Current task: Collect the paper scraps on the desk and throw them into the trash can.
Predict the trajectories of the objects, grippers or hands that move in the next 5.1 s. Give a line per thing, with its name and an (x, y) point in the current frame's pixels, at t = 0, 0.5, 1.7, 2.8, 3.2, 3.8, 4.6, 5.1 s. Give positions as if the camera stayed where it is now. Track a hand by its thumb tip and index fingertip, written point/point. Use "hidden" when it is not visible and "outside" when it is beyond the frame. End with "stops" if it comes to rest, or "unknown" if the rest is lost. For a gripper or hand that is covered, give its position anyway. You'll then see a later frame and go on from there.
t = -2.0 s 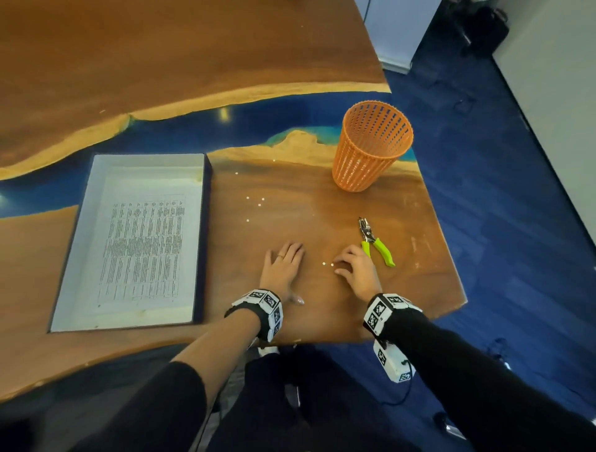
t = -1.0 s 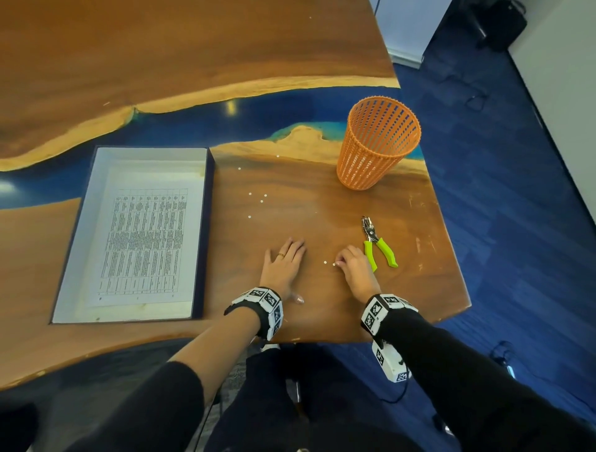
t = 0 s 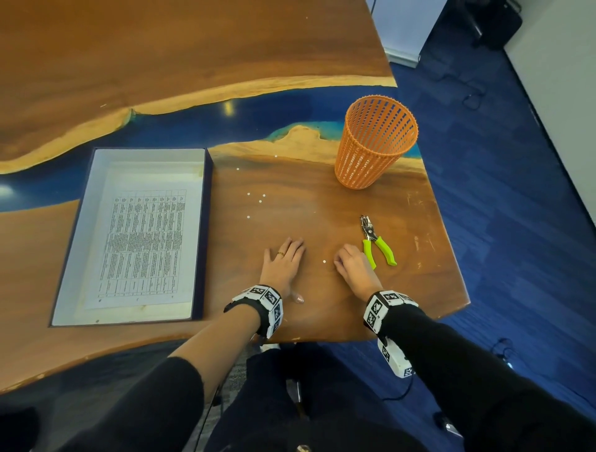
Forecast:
left hand: (302, 302)/(302, 243) (303, 275)/(303, 219) (313, 277)/(310, 227) (308, 288)/(309, 233) (308, 287)/(310, 234) (311, 269)/(312, 230) (301, 270)/(299, 215) (272, 297)/(263, 232)
right hand: (337, 262)/(338, 264) (341, 175)/(341, 176) (328, 206)/(330, 206) (327, 261)/(328, 259) (327, 256)/(329, 255) (362, 149)/(361, 150) (378, 129)/(372, 131) (288, 266)/(289, 263)

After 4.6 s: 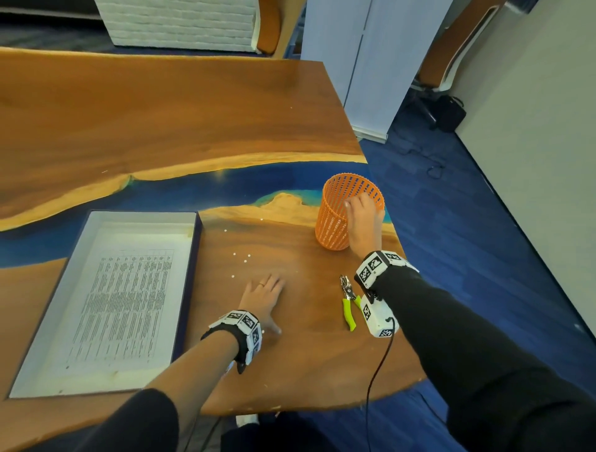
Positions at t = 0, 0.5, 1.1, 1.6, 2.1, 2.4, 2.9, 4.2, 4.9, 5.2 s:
left hand: (282, 332)/(281, 276) (253, 361)/(246, 293) (252, 362)/(244, 294) (251, 363)/(243, 293) (257, 355)/(255, 288) (273, 338)/(280, 280) (272, 336)/(282, 280) (235, 315)/(214, 266) stops
right hand: (350, 202)/(345, 203) (269, 328)/(270, 324) (263, 334)/(264, 333) (264, 332)/(267, 329) (282, 270)/(284, 269) (327, 200)/(328, 204) (352, 199)/(352, 201) (230, 277)/(232, 278) (232, 275)/(234, 276) (237, 262)/(239, 261)

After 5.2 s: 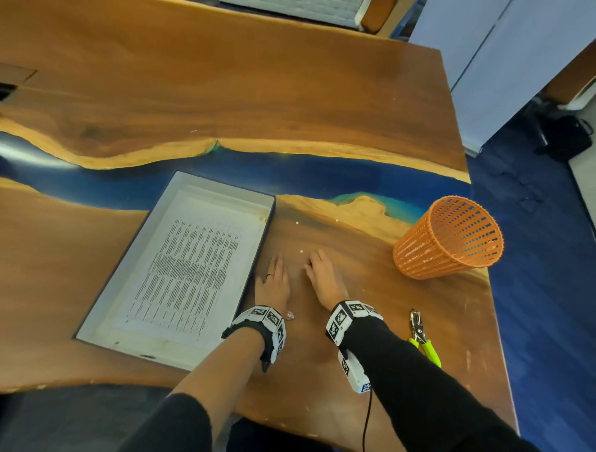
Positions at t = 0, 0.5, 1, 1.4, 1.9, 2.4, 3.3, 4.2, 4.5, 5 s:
left hand: (290, 316)/(281, 258) (329, 316)/(332, 261) (331, 322)/(337, 267) (311, 314)/(313, 258) (302, 311)/(297, 256) (300, 312)/(296, 256) (300, 312)/(298, 252) (333, 330)/(345, 276) (327, 323)/(332, 272) (293, 294)/(291, 246)
right hand: (306, 263)/(307, 262) (417, 206)/(416, 209) (461, 233)/(455, 229) (452, 209)/(445, 211) (334, 255)/(332, 256) (319, 257)/(320, 260) (331, 246)/(330, 246) (469, 227)/(460, 233) (441, 211)/(441, 219) (328, 259)/(324, 262)

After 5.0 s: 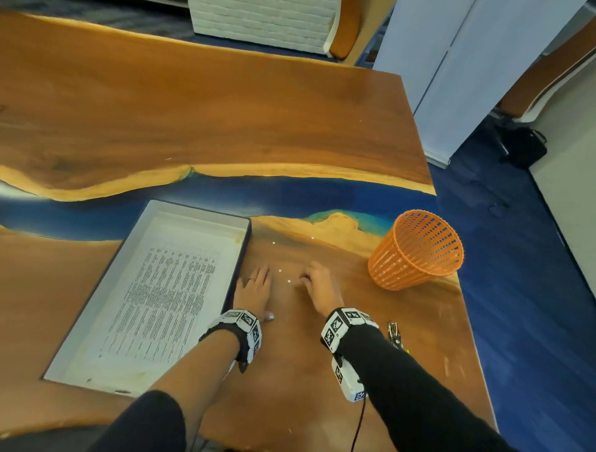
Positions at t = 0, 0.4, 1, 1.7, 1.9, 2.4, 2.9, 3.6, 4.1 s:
left hand: (273, 314)/(268, 266) (270, 317)/(268, 269) (270, 318)/(269, 267) (280, 270)/(277, 267) (280, 270)/(277, 269) (278, 268)/(276, 259) (270, 270)/(270, 262) stops
right hand: (304, 276)/(301, 280) (289, 283)/(291, 285) (290, 279)/(292, 281) (298, 283)/(299, 285) (295, 284)/(296, 284) (290, 283)/(292, 282) (289, 280)/(292, 281) stops

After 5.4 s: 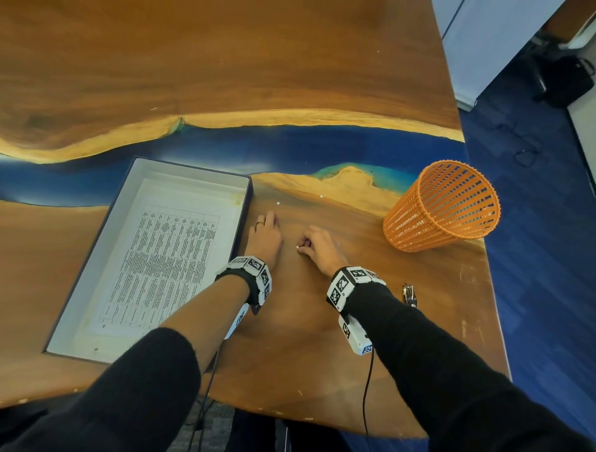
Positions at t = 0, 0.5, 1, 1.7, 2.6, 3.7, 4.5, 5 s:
left hand: (273, 234)/(274, 223) (275, 234)/(275, 223) (274, 235)/(274, 224) (276, 234)/(274, 224) (274, 233)/(275, 223) (447, 193)/(444, 197) (450, 201)/(451, 200) (454, 204)/(460, 208)
right hand: (298, 248)/(300, 248) (298, 243)/(300, 247) (301, 244)/(302, 246) (299, 245)/(299, 249) (300, 248)/(301, 252) (475, 201)/(471, 192) (482, 206)/(480, 197) (460, 204)/(457, 212)

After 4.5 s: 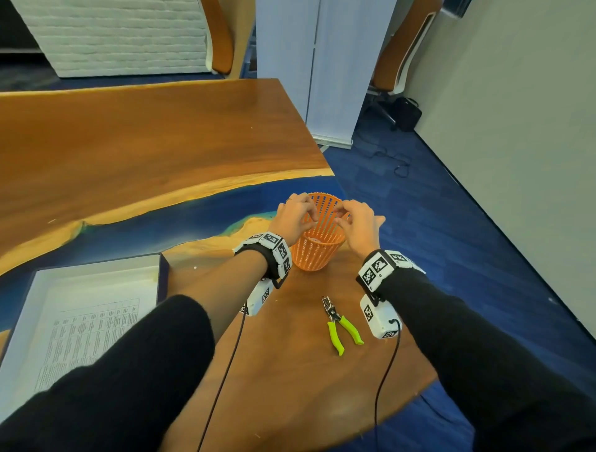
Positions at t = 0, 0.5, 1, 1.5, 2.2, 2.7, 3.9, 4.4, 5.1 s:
left hand: (315, 221)/(315, 221) (318, 223)/(322, 225) (296, 223)/(299, 218) (231, 268)/(223, 256) (208, 296)/(180, 263) (210, 297)/(186, 260) (192, 264)/(192, 262) (186, 271)/(189, 264) (189, 268)/(192, 263)
right hand: (337, 219)/(332, 213) (322, 221)/(323, 228) (328, 234)/(327, 213) (294, 202)/(299, 208) (236, 253)/(235, 251) (234, 248)/(233, 249) (232, 251)/(230, 249) (239, 252)/(236, 249) (239, 253)/(235, 250)

